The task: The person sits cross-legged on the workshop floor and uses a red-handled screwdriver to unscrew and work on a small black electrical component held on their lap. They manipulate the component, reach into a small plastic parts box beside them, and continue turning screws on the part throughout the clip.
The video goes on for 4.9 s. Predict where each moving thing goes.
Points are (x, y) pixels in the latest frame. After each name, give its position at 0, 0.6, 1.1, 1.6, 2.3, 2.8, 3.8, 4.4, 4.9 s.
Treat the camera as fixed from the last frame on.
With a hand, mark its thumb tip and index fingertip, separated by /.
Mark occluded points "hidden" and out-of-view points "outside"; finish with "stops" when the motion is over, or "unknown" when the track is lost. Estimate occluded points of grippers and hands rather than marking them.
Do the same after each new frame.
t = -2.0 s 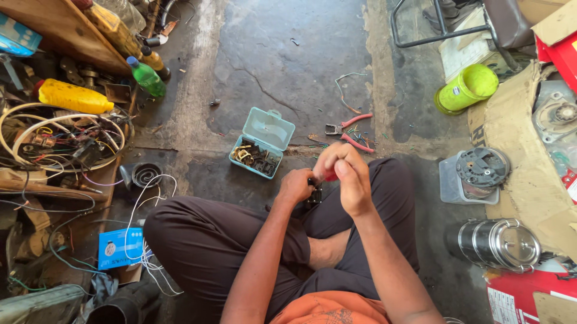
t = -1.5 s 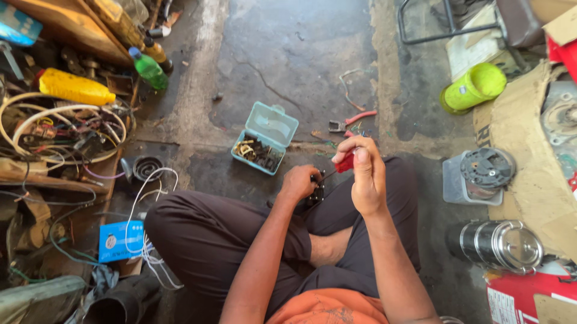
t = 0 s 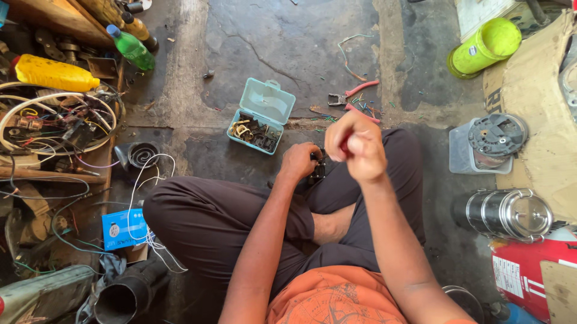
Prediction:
red-handled screwdriver: (343, 147) (349, 142) (356, 150) (360, 140) (356, 148) (350, 147) (350, 142) (342, 144) (347, 141)
right hand: (356, 132)/(342, 141) (373, 126)/(347, 143) (362, 129)/(348, 154) (374, 128)/(357, 136) (358, 137)/(346, 149) (359, 131)/(342, 149) (364, 131)/(353, 124) (371, 131)/(354, 136) (379, 121)/(352, 131)

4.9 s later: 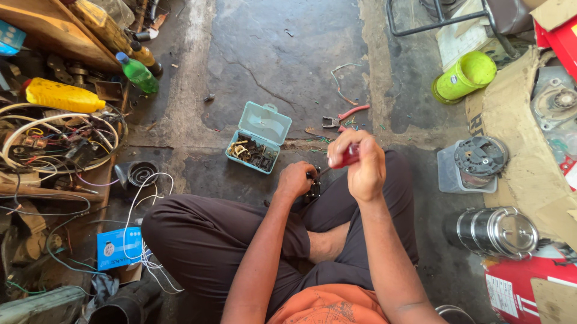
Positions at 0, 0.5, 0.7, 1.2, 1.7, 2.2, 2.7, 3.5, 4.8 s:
red-handled screwdriver: (341, 160) (352, 162) (345, 164) (345, 159) (379, 162) (374, 157) (362, 149) (361, 146) (358, 143)
left hand: (310, 181)/(314, 177) (310, 181)/(315, 177) (309, 181)/(314, 176) (311, 182)/(314, 177) (314, 173)/(321, 163) stops
right hand: (370, 142)/(346, 151) (377, 133)/(344, 159) (374, 150)/(352, 149) (379, 145)/(348, 148) (425, 155)/(382, 153) (416, 149)/(379, 147) (397, 141)/(379, 131) (401, 128)/(381, 127) (388, 122)/(373, 130)

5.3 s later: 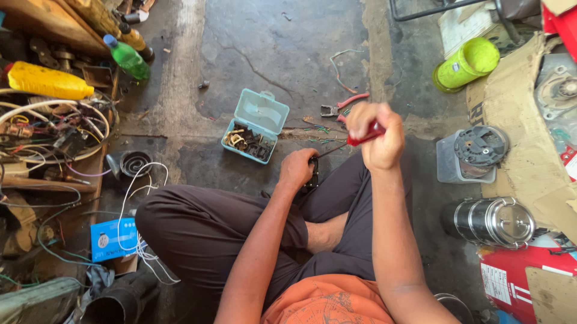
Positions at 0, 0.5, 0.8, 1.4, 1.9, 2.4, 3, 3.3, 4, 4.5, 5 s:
red-handled screwdriver: (355, 140) (350, 131) (347, 132) (346, 130) (349, 134) (348, 133) (351, 135) (354, 131) (332, 131) (326, 131) (350, 132)
right hand: (387, 108)/(366, 127) (385, 100)/(355, 118) (377, 111)/(357, 114) (376, 104)/(356, 109) (385, 100)/(356, 117) (386, 100)/(352, 111) (384, 110)/(366, 109) (394, 102)/(359, 112) (349, 108)/(336, 114) (342, 106)/(325, 116) (388, 99)/(355, 116)

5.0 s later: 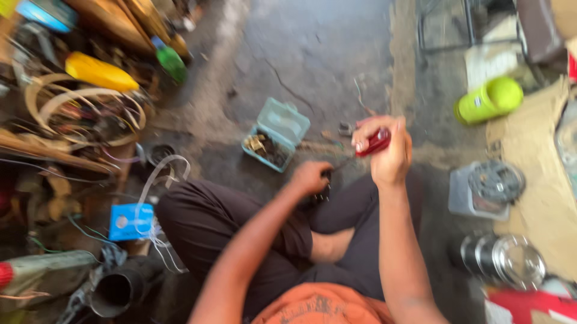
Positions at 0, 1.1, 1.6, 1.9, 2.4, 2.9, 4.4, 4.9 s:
red-handled screwdriver: (364, 150) (378, 160) (373, 164) (371, 163) (371, 164) (372, 164) (345, 170) (341, 164)
right hand: (405, 124)/(371, 136) (422, 151)/(388, 147) (411, 154)/(379, 154) (407, 154)/(377, 153) (405, 155)/(377, 155) (401, 156)/(377, 155) (359, 163)/(349, 163) (373, 159)/(356, 163)

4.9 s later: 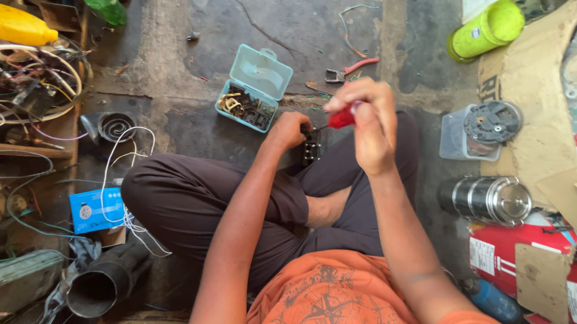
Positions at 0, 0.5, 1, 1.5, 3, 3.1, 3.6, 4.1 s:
red-handled screwdriver: (336, 121) (346, 124) (356, 119) (353, 120) (335, 114) (339, 121) (350, 119) (346, 114)
right hand: (374, 112)/(352, 119) (382, 110)/(358, 114) (380, 95)/(356, 114) (369, 91)/(348, 119) (355, 97)/(343, 103) (358, 98)/(342, 113) (355, 91)/(344, 113) (362, 88)/(344, 106)

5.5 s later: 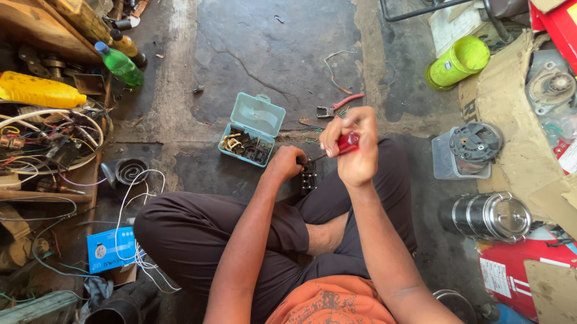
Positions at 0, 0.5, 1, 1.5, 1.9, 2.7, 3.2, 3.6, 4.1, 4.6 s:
red-handled screwdriver: (341, 147) (329, 143) (328, 145) (325, 145) (327, 145) (329, 144) (331, 144) (337, 144) (348, 149) (446, 194)
left hand: (302, 168)/(305, 161) (302, 168)/(304, 161) (302, 168)/(304, 160) (301, 169)/(304, 161) (301, 168)/(304, 161) (301, 170)/(304, 161) (300, 169)/(304, 162) (301, 169)/(305, 163) (302, 170)/(307, 163) (301, 145)/(304, 148)
right hand: (368, 125)/(346, 127) (350, 128)/(339, 127) (354, 127)/(337, 130) (351, 123)/(329, 137) (355, 127)/(339, 130) (350, 130)/(339, 129) (363, 127)/(342, 131) (374, 129)/(348, 131) (400, 133)/(362, 134) (542, 195)/(475, 186)

